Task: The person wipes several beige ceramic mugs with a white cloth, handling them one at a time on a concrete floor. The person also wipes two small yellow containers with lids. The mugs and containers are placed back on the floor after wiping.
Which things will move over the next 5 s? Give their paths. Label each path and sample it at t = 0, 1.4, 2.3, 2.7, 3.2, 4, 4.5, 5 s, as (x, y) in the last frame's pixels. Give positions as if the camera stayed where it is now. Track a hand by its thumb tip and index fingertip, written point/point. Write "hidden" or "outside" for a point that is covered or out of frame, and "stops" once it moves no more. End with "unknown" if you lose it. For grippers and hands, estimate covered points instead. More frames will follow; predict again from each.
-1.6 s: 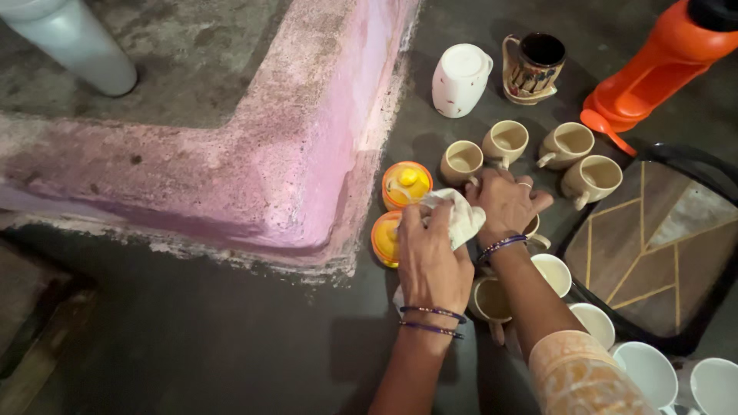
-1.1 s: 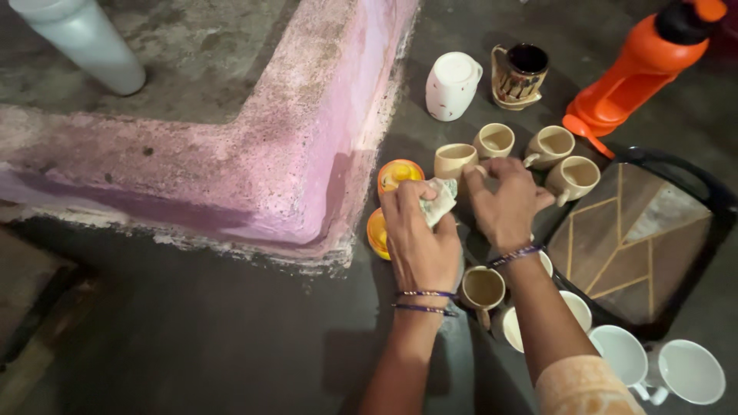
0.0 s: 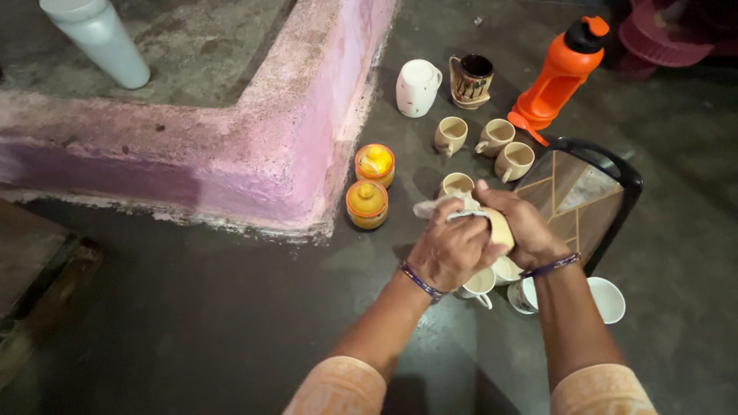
white cloth: (450, 207) (485, 257) (483, 251) (460, 233) (468, 193) (438, 180) (439, 252) (436, 188)
beige ceramic mug: (495, 231) (471, 209) (466, 206) (462, 209) hidden hidden (455, 205) (475, 203)
left hand: (507, 242)/(493, 231) (462, 196)/(468, 215) (449, 186)/(462, 205) (435, 168)/(427, 190) (479, 194)/(472, 174) (473, 197)/(476, 171) (431, 164)/(434, 187) (474, 214)/(475, 188)
right hand: (480, 181)/(472, 197) (485, 176)/(473, 189) (472, 178)/(466, 188) (461, 192)/(464, 189) (464, 198)/(454, 202) (467, 208)/(455, 197) (459, 218)/(454, 213) (476, 213)/(466, 203)

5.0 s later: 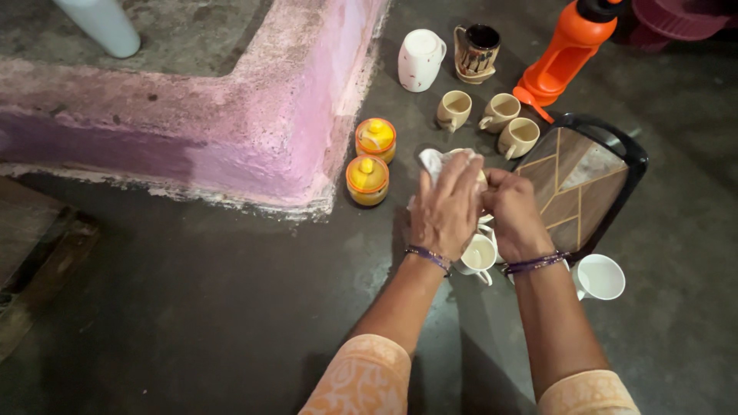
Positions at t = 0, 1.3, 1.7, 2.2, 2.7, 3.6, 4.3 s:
white cloth: (436, 164) (472, 219) (464, 192) (440, 211) (437, 210) (431, 210) (445, 208)
beige ceramic mug: (475, 180) hidden (461, 170) (455, 184) (463, 193) (462, 191) (459, 169)
left hand: (474, 190)/(476, 163) (467, 158)/(463, 154) (443, 167)/(438, 146) (446, 158)/(448, 147) (448, 173)/(454, 155) (447, 161)/(455, 141) (433, 142)/(444, 166)
right hand: (476, 190)/(466, 180) (478, 159)/(465, 176) (480, 159)/(477, 183) (464, 195)/(456, 194) (464, 193)/(459, 194) (477, 177)/(465, 182) (466, 208)/(449, 180)

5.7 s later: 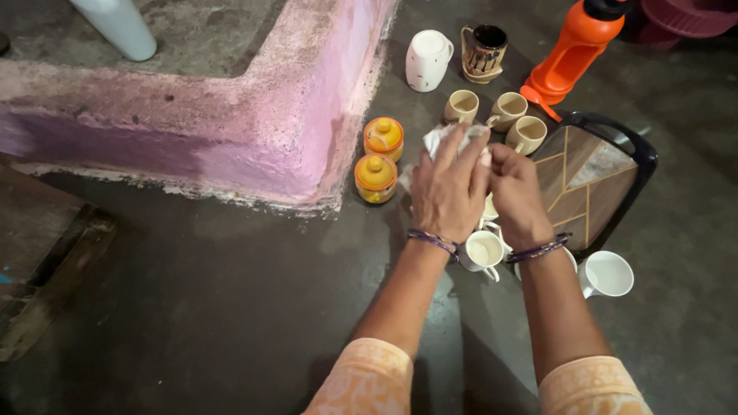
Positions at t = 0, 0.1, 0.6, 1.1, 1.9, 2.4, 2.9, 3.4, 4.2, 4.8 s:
white cloth: (441, 143) (430, 149) (449, 228) (445, 227) (421, 204) (451, 157) (457, 193) (454, 184) (452, 182) (437, 175)
beige ceramic mug: hidden hidden (456, 177) (456, 178) (469, 166) (475, 184) (490, 194) (488, 185) (490, 185) (468, 189)
left hand: (482, 163)/(482, 134) (477, 157)/(476, 134) (432, 148)/(431, 159) (439, 151)/(436, 167) (417, 156)/(400, 158) (470, 141)/(451, 155) (507, 201)/(496, 201) (508, 184)/(493, 189) (511, 191)/(492, 192) (448, 143)/(447, 162)
right hand: (474, 166)/(467, 155) (467, 172)/(460, 168) (451, 184)/(443, 182) (457, 187)/(452, 191) (489, 166)/(477, 164) (488, 155)/(468, 162) (490, 149)/(479, 173) (498, 144)/(483, 162) (496, 143)/(481, 158) (471, 164)/(478, 165)

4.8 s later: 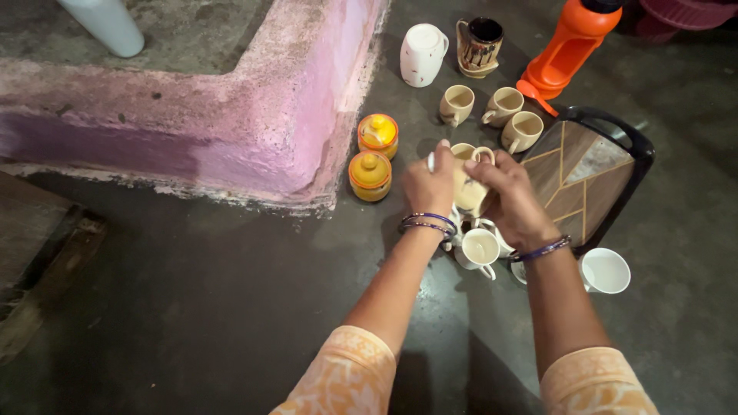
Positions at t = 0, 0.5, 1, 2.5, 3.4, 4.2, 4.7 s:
white cloth: (436, 173) (441, 147) (452, 225) (450, 161) (412, 168) (445, 217) (401, 149)
beige ceramic mug: (468, 187) (470, 190) (459, 183) (487, 175) (474, 177) (463, 177) (448, 185)
left hand: (448, 141)/(447, 159) (436, 134)/(440, 148) (434, 159)/(450, 169) (482, 169)/(474, 145) (463, 154)/(453, 151) (424, 158)/(431, 177) (387, 138)/(381, 112)
right hand: (471, 162)/(479, 163) (485, 162)/(478, 168) (458, 170)/(450, 173) (494, 147)/(475, 151) (484, 144)/(475, 161) (481, 158)/(475, 167) (462, 164)/(463, 170)

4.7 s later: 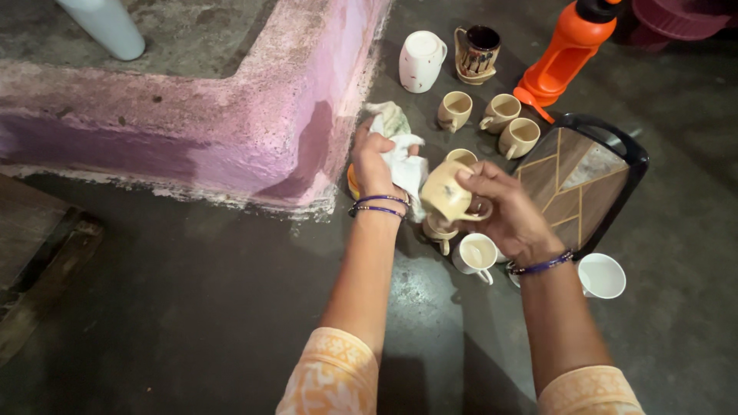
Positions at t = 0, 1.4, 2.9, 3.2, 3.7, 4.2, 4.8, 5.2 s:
white cloth: (401, 156) hidden (423, 229) (417, 232) (419, 216) (422, 185) (431, 153) (429, 143)
beige ceramic mug: (447, 191) (482, 180) (434, 172) (428, 176) (428, 182) (434, 185) hidden hidden
left hand: (388, 145)/(382, 120) (495, 183)/(490, 189) (420, 188)/(412, 158) (418, 185)/(411, 162) (421, 193)/(412, 166) (432, 177)/(415, 179) (423, 136)/(417, 123) (422, 135)/(410, 117)
right hand: (461, 171)/(462, 177) (496, 147)/(478, 165) (457, 173)/(453, 176) (454, 186)/(452, 176) (449, 190)/(448, 182) (455, 188)/(457, 182) (451, 128)/(466, 135) (457, 127)/(469, 129)

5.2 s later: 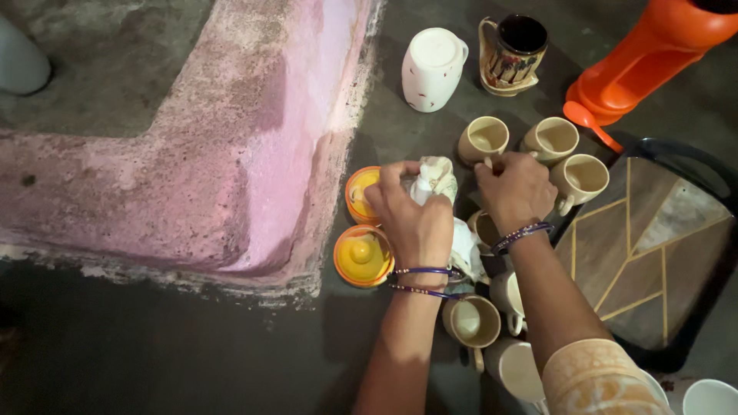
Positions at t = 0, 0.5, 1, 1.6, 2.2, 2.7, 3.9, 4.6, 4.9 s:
white cloth: (443, 207) (441, 203) (469, 224) (526, 374) (502, 342) (540, 383) hidden (506, 354) (455, 318)
beige ceramic mug: (483, 141) (479, 141) (509, 265) (575, 355) (574, 341) hidden (562, 325) (519, 315) (513, 336)
left hand: (432, 197)/(415, 170) (425, 195)/(403, 172) (473, 223)/(451, 209) outside/(576, 383) (604, 402)/(583, 374) (504, 264)/(514, 292) (593, 365)/(577, 344) (474, 232)/(477, 248) (412, 213)/(411, 228)
right hand: (478, 165)/(494, 165) (502, 153)/(513, 154) (541, 222)/(529, 226) (544, 275)/(524, 303) (564, 261)/(539, 289) (557, 263)/(531, 274) (552, 258)/(531, 276) (530, 288)/(533, 277) (517, 291)/(517, 298)

